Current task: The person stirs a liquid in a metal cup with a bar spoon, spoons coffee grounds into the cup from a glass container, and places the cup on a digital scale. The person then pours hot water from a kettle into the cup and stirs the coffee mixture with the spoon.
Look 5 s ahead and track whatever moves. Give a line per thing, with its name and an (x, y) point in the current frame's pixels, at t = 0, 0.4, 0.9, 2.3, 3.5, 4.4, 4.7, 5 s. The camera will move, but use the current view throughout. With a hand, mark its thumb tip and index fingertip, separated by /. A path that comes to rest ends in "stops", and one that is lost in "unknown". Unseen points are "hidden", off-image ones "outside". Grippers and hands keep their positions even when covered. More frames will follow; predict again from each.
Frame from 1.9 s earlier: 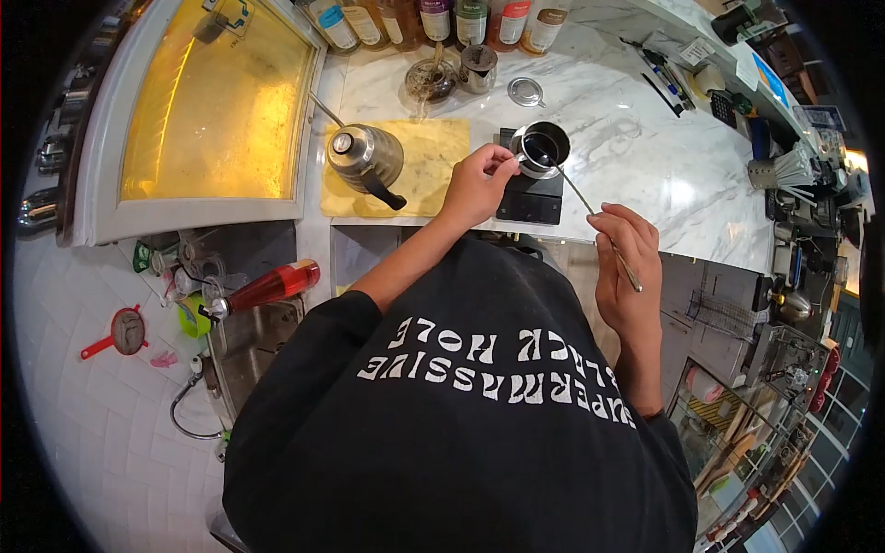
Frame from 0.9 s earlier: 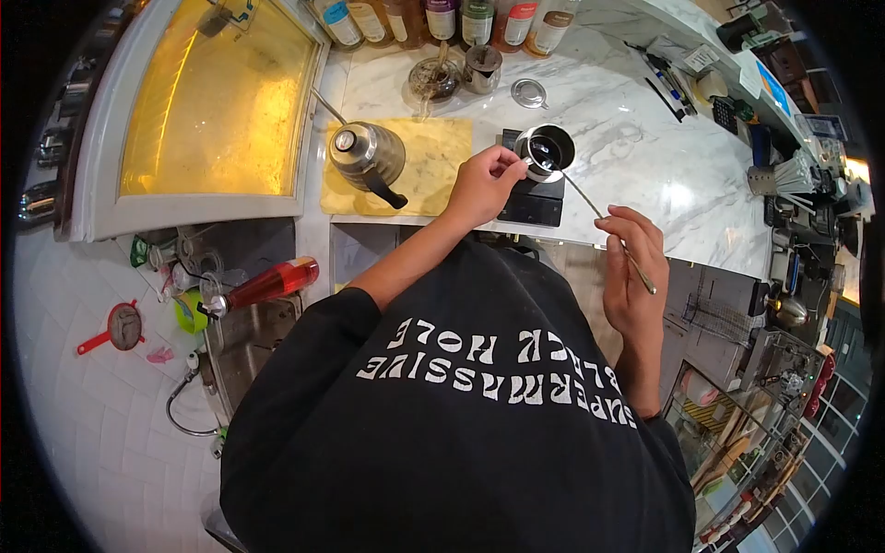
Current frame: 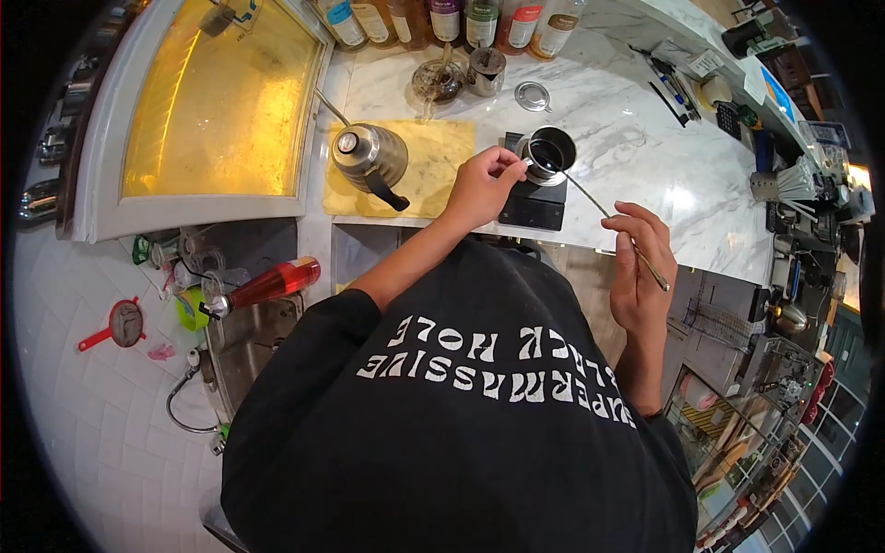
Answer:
long metal bar spoon: (607, 214) (609, 213) (612, 213) (617, 214) (622, 202) (621, 215) (627, 204) (639, 200)
left hand: (522, 166)/(520, 166) (525, 163)/(521, 164) (529, 165)/(524, 166) (530, 171)/(527, 174) (531, 177)/(530, 185) stops
right hand: (621, 236)/(612, 227) (626, 235)/(615, 226) (633, 233)/(620, 224) (637, 232)/(624, 223) (642, 222)/(627, 211) (641, 237)/(631, 227) (646, 224)/(633, 213) (659, 221)/(648, 206)

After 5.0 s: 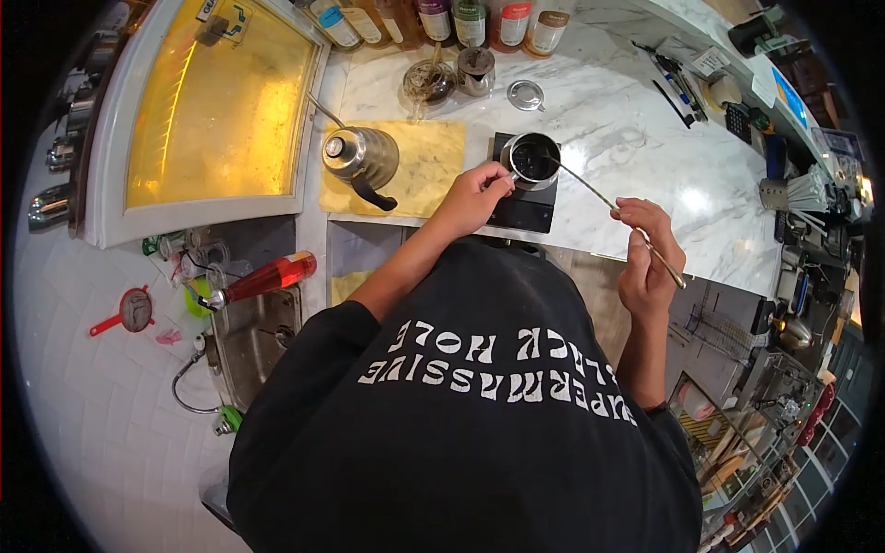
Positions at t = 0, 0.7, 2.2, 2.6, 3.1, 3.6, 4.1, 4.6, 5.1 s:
long metal bar spoon: (613, 209) (617, 187) (646, 185) (641, 188) (635, 181) (642, 146) (575, 70) (547, 70) (600, 91)
round metal filter press disc: (476, 62) (476, 62) (476, 62) (476, 62) (476, 62) (476, 62) (476, 62) (473, 62) (504, 83)
left hand: (507, 182)/(508, 190) (507, 183)/(508, 193) (503, 169)/(508, 177) (503, 166)/(506, 176) (502, 176)/(506, 183) (466, 157)/(474, 159) (460, 148)/(461, 149) (458, 158)/(460, 159) (467, 156)/(466, 158)
right hand: (634, 232)/(622, 216) (645, 204)/(632, 194) (682, 203)/(663, 191) (672, 202)/(655, 194) (668, 194)/(651, 187) (712, 162)/(691, 154) (624, 73)/(608, 75) (598, 72)/(582, 74) (667, 96)/(648, 95)

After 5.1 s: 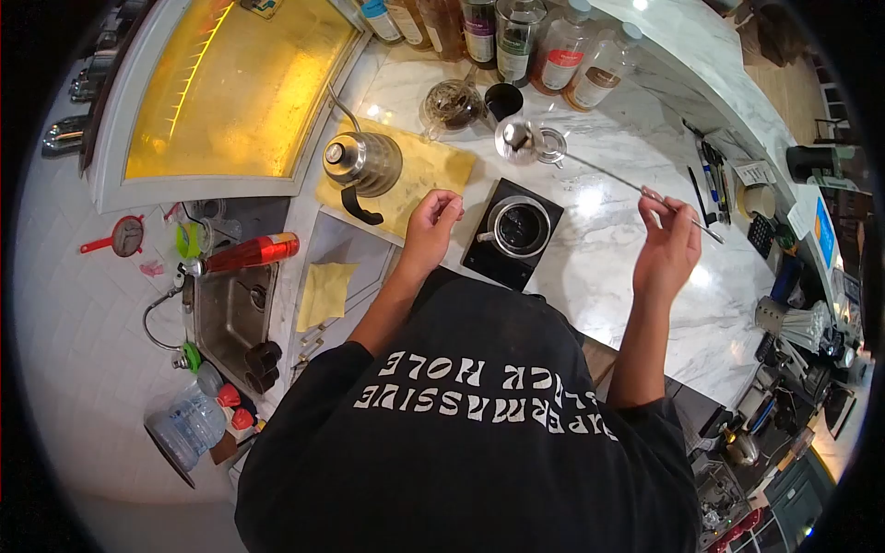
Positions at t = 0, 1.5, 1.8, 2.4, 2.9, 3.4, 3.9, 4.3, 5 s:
long metal bar spoon: (617, 180) (619, 265) (616, 264) (628, 283) (613, 289) (623, 289) (658, 215) (576, 115) (543, 117)
round metal filter press disc: (519, 140) (524, 228) stops
left hand: (459, 201)/(460, 201) (464, 217)/(469, 214) (486, 242)/(485, 232) (487, 240)/(485, 237) (488, 241)/(486, 238) (488, 240)/(485, 237) (473, 234)/(475, 228) (454, 229)/(456, 224) (445, 161)/(427, 148)
right hand: (688, 210)/(667, 201) (676, 278)/(650, 267) (666, 272)/(639, 263) (681, 304)/(654, 290) (657, 306)/(634, 295) (666, 305)/(642, 294) (727, 255)/(704, 235) (608, 110)/(597, 110) (549, 126)/(554, 117)

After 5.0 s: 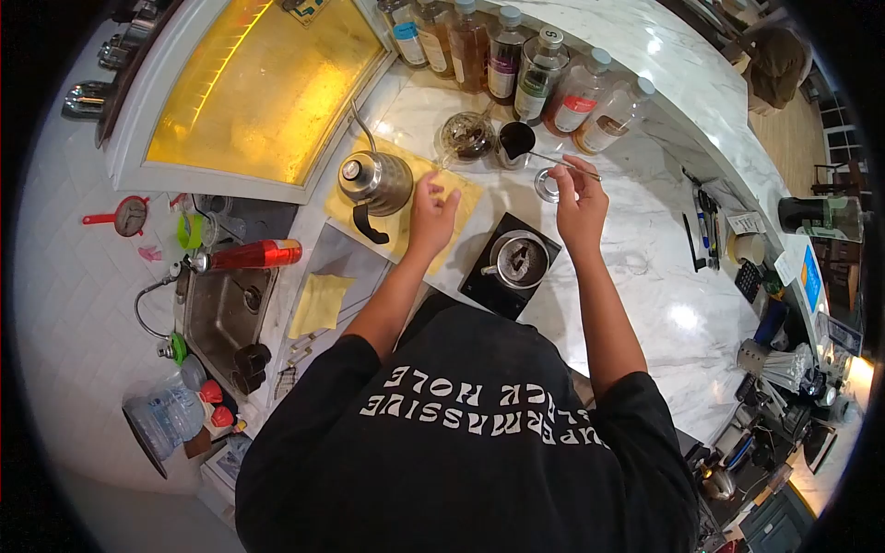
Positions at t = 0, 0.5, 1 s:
glass pitcher with utensils: (466, 137) (465, 140) (450, 175)
left hand: (455, 191)/(439, 176) (457, 160)/(452, 171) (426, 193)/(435, 204)
right hand: (558, 170)/(563, 161) (606, 224)/(611, 213) (636, 270)/(642, 255)

